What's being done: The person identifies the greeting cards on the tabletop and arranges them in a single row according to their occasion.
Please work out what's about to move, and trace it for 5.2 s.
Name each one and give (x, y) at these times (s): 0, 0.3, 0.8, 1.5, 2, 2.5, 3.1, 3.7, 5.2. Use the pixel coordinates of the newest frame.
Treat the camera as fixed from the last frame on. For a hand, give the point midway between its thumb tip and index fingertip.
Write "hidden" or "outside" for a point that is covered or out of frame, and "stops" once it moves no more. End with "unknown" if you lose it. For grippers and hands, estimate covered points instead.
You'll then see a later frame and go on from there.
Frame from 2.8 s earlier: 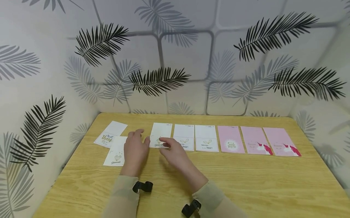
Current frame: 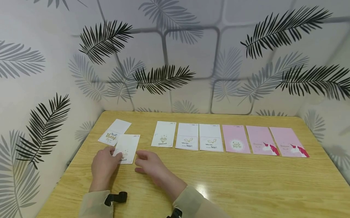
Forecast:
white greeting card with gold diamond design: (126, 149) (128, 148) (129, 149) (132, 148) (135, 144) (137, 137) (139, 130) (142, 130) (143, 132)
left hand: (122, 149) (123, 149) (125, 149) (128, 148) (129, 144) (131, 138) (134, 132) (138, 131) (138, 134)
right hand: (140, 153) (140, 153) (139, 153) (139, 154) (143, 151) (146, 144) (149, 139) (150, 137) (150, 141)

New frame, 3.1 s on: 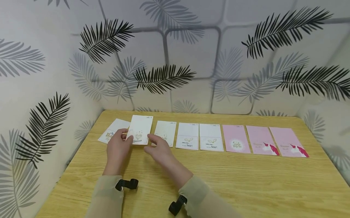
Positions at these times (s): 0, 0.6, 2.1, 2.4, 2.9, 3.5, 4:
left hand: (134, 131) (138, 131) (138, 133) (138, 133) (133, 132) (117, 132) (112, 131)
right hand: (149, 139) (150, 137) (150, 141) (150, 141) (150, 140) (142, 144) (138, 147)

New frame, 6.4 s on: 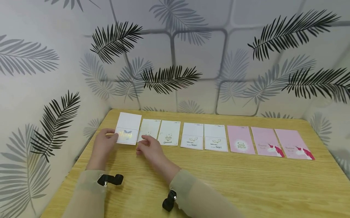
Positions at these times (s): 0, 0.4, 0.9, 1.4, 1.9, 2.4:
right hand: (143, 138) (144, 136) (142, 136) (136, 141) stops

